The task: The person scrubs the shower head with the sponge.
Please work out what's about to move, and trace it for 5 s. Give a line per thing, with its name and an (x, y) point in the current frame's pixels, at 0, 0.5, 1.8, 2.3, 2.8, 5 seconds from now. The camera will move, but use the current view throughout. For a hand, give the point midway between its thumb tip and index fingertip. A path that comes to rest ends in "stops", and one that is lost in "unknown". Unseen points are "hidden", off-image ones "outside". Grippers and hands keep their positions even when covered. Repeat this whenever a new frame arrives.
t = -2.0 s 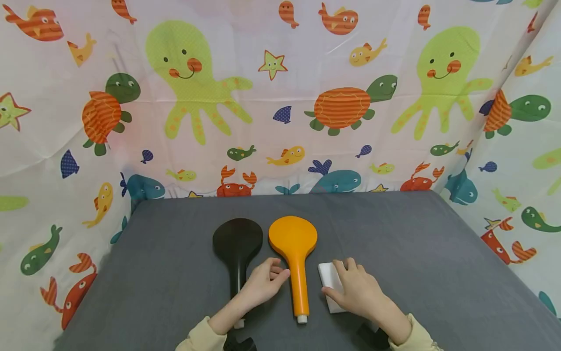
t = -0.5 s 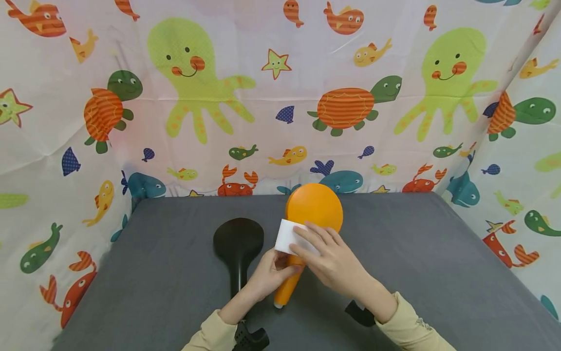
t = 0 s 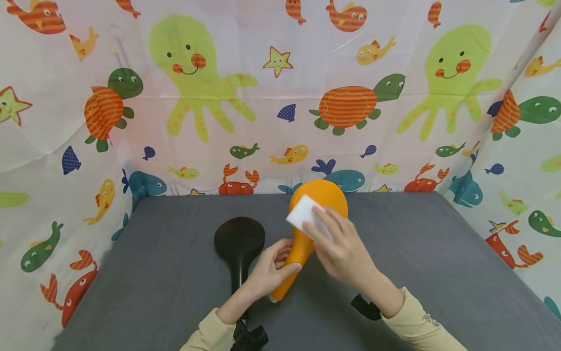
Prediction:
orange shower head: (306, 241) (314, 239) (313, 237) (312, 223) (307, 218) (303, 230)
white sponge: (309, 219) (342, 187) (352, 183) (317, 222) (302, 241) (350, 193)
right hand: (313, 231) (335, 200) (346, 197) (326, 235) (314, 250) (344, 212)

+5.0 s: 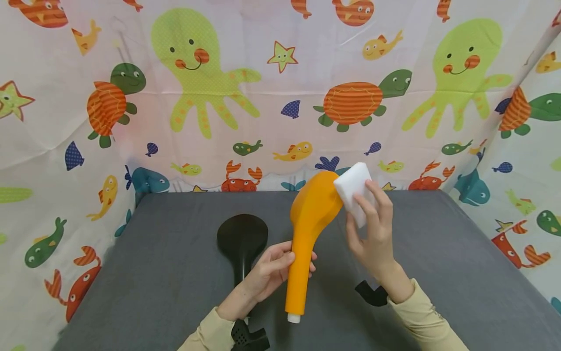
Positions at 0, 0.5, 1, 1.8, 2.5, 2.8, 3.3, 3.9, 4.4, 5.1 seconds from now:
orange shower head: (307, 228) (307, 231) (309, 228) (309, 229) (312, 231) (312, 229) (318, 233) (317, 233) stops
white sponge: (355, 191) (335, 206) (343, 204) (359, 200) (366, 197) (365, 199) (366, 195) (366, 200) (371, 202) (365, 201)
left hand: (305, 249) (306, 251) (305, 251) (305, 253) (305, 252) (306, 250) (302, 251) (300, 248) (297, 246) (295, 243)
right hand: (348, 211) (338, 222) unknown

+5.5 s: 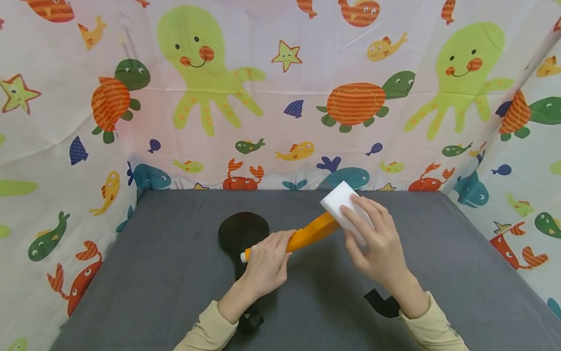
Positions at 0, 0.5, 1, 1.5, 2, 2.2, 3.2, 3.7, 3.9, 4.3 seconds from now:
orange shower head: (314, 232) (313, 231) (312, 232) (311, 232) (304, 233) (308, 231) (315, 222) (309, 223) (303, 218) (312, 229)
white sponge: (345, 209) (342, 208) (353, 204) (351, 202) (315, 221) (340, 205) (366, 205) (353, 213) (328, 228) (347, 199)
left hand: (296, 241) (295, 241) (295, 240) (293, 241) (291, 241) (291, 240) (300, 238) (306, 244) (306, 244) (310, 244)
right hand: (351, 216) (343, 220) (346, 216) (341, 217) (318, 232) (331, 222) (367, 206) (349, 226) (329, 240) (339, 215)

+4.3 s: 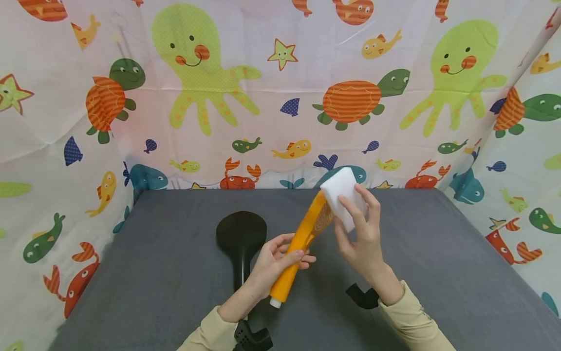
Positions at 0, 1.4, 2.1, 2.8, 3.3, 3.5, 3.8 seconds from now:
white sponge: (343, 197) (324, 208) (323, 211) (322, 221) (322, 223) (348, 198) (318, 215)
left hand: (307, 242) (316, 253) (312, 248) (309, 245) (308, 244) (309, 246) (311, 248)
right hand: (336, 213) (326, 217) (324, 221) (329, 227) (329, 230) (343, 211) (322, 223)

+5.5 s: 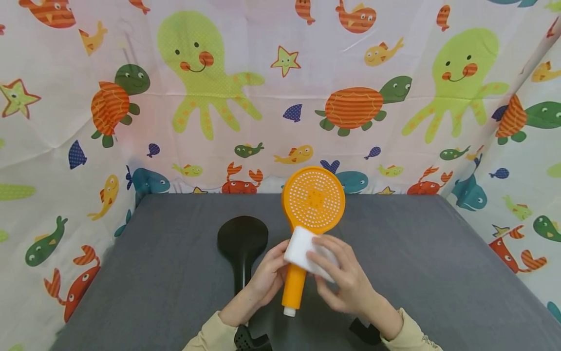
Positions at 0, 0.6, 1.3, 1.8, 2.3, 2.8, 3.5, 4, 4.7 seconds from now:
orange shower head: (308, 223) (307, 220) (305, 216) (300, 224) (294, 224) (299, 225) (301, 222) (298, 228) (299, 227)
white sponge: (309, 253) (310, 248) (314, 240) (299, 278) (293, 307) (321, 235) (314, 243) (288, 314) (291, 283)
right hand: (312, 270) (315, 266) (315, 259) (309, 289) (305, 310) (320, 253) (315, 264) (299, 316) (302, 292)

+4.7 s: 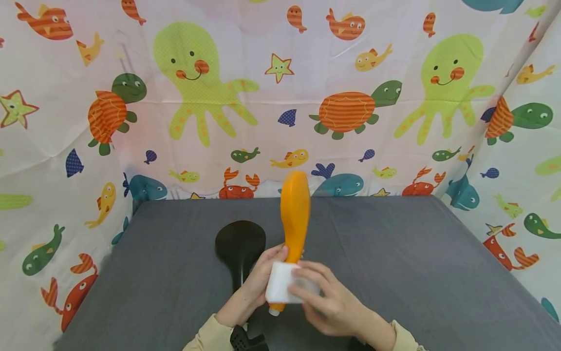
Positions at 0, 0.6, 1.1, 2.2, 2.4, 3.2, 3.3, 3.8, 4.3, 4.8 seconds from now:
orange shower head: (295, 229) (293, 219) (295, 225) (291, 225) (292, 225) (300, 228) (297, 218) (298, 230) (295, 227) (298, 233)
white sponge: (288, 284) (303, 239) (298, 254) (282, 305) (289, 275) (296, 262) (306, 240) (291, 300) (293, 285) (328, 227)
right hand: (299, 293) (306, 259) (306, 271) (295, 307) (299, 288) (306, 278) (310, 261) (304, 303) (305, 294) (323, 248)

